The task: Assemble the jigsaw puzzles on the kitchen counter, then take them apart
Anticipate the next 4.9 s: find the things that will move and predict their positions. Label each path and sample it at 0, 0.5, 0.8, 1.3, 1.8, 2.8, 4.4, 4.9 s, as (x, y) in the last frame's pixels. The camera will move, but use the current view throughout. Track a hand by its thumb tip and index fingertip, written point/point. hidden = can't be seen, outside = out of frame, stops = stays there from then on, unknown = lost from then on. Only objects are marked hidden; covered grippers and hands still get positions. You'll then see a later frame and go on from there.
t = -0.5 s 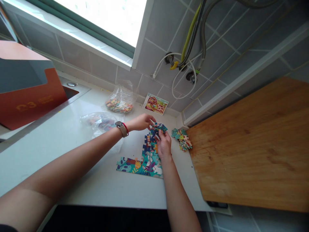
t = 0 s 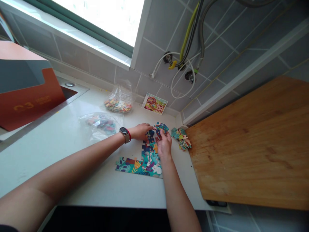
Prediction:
stack of dark blue and teal puzzle pieces: (161, 129) (161, 129) (161, 129) (160, 129) (161, 129) (156, 129) (100, 143) (105, 130)
left hand: (147, 142)/(153, 130) (146, 132)/(149, 128) (147, 138)/(146, 136) (145, 146)/(148, 137) (153, 141)/(154, 134) (157, 121)/(155, 126) unknown
right hand: (160, 129)/(162, 131) (161, 129)/(162, 131) (161, 129)/(162, 130) (160, 129)/(161, 130) (162, 129)/(162, 130) (153, 130)/(155, 130) (102, 136)/(106, 129) (102, 125)/(110, 126)

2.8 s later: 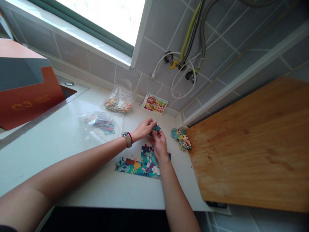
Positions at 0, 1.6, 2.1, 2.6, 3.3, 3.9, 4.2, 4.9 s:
stack of dark blue and teal puzzle pieces: (155, 130) (99, 143) (104, 129) hidden hidden hidden hidden hidden
partly assembled teal jigsaw puzzle: (146, 164) (146, 164) (146, 164) (146, 164) (146, 164) (146, 164) (146, 164) (154, 171)
right hand: (153, 130)/(155, 130) (101, 136)/(105, 129) (101, 125)/(109, 126) (115, 163)/(113, 153) (167, 166)/(167, 154) (173, 177)/(169, 161) (170, 181)/(166, 166) (177, 185)/(172, 172)

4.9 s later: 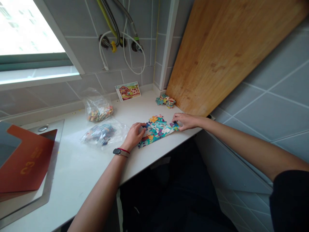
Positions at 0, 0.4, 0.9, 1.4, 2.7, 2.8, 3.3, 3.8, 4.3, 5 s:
stack of teal and purple puzzle pieces: (175, 126) (177, 125) (180, 123) (177, 122) (172, 129) (173, 128) (175, 130) (180, 128) (180, 128) (175, 128)
right hand: (179, 128)/(171, 124) (182, 128)/(174, 123) (184, 127)/(177, 122) (181, 127)/(174, 121) (176, 132)/(168, 127) (177, 131)/(169, 126) (179, 132)/(171, 128) (185, 128)/(179, 127) (185, 126)/(181, 127) (178, 131)/(171, 127)

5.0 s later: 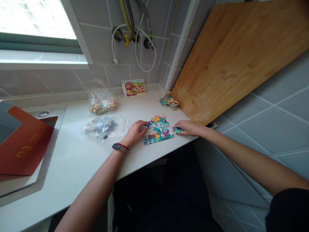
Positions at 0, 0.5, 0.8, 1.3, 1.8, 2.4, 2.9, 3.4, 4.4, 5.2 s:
partly assembled teal jigsaw puzzle: (158, 130) (158, 130) (158, 130) (158, 130) (158, 130) (158, 130) (156, 129) (157, 128) (159, 121) (159, 121)
stack of teal and purple puzzle pieces: (177, 130) (176, 129) (177, 130) (177, 129) (170, 133) (170, 132) (163, 134) (165, 129) (153, 134) (156, 129)
left hand: (147, 128)/(149, 125) (147, 128)/(149, 125) (147, 128)/(149, 125) (147, 128)/(149, 125) (147, 128)/(149, 125) (147, 128)/(150, 126) (147, 128)/(149, 125) (153, 142)/(152, 132) (148, 143)/(147, 133) (154, 132)/(155, 126)
right hand: (179, 133)/(173, 129) (179, 134)/(175, 129) (181, 134)/(176, 129) (180, 133)/(175, 128) (173, 139)/(167, 132) (169, 141)/(168, 134) (166, 141)/(162, 130) (166, 137)/(165, 127) (159, 140)/(156, 133) (156, 134)/(151, 129)

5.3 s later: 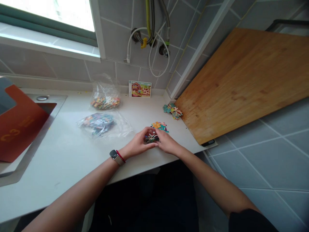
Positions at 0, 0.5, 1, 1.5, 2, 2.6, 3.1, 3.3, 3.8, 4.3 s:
stack of teal and purple puzzle pieces: (151, 137) (153, 141) (155, 140) (144, 129) (149, 136) (141, 128) (142, 128) (142, 129) (143, 130) (146, 133)
dark blue and purple puzzle piece: hidden hidden hidden (149, 136) (149, 137) (148, 137) (150, 140) (150, 141) (150, 145) (148, 137)
left hand: (157, 143)/(155, 131) (155, 147)/(157, 133) (156, 144)/(157, 139) (148, 132)/(144, 123) (149, 138)/(152, 132) (144, 128)/(142, 122) (144, 128)/(144, 124) (144, 128)/(144, 125) (145, 129)/(145, 126) (146, 131)/(148, 127)
right hand: (154, 142)/(150, 133) (155, 146)/(154, 132) (155, 144)/(157, 133) (155, 142)/(156, 132) (150, 138)/(152, 134) (143, 141)/(148, 129) (146, 141)/(149, 135) (144, 145)/(147, 135) (146, 152)/(149, 142) (149, 140)/(150, 135)

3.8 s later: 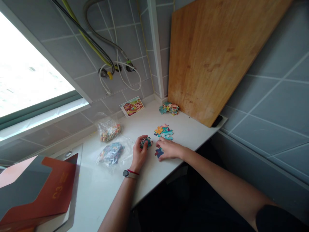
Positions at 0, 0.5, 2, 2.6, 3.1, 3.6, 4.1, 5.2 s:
stack of teal and purple puzzle pieces: (146, 142) (150, 143) (149, 134) stops
dark blue and purple puzzle piece: (159, 152) (153, 146) hidden hidden hidden hidden hidden hidden
left hand: (147, 141)/(147, 137) (148, 142)/(149, 138) (152, 135)/(148, 129) (153, 135)/(145, 126) (151, 134)/(145, 127) (151, 136)/(148, 127) (150, 137)/(147, 127) (151, 136)/(151, 130)
right hand: (159, 160)/(158, 150) (156, 148)/(154, 144) (152, 124)/(149, 124) (151, 133)/(146, 126) (152, 133)/(146, 128) (160, 136)/(156, 131) (152, 133)/(152, 129) (167, 134)/(164, 129)

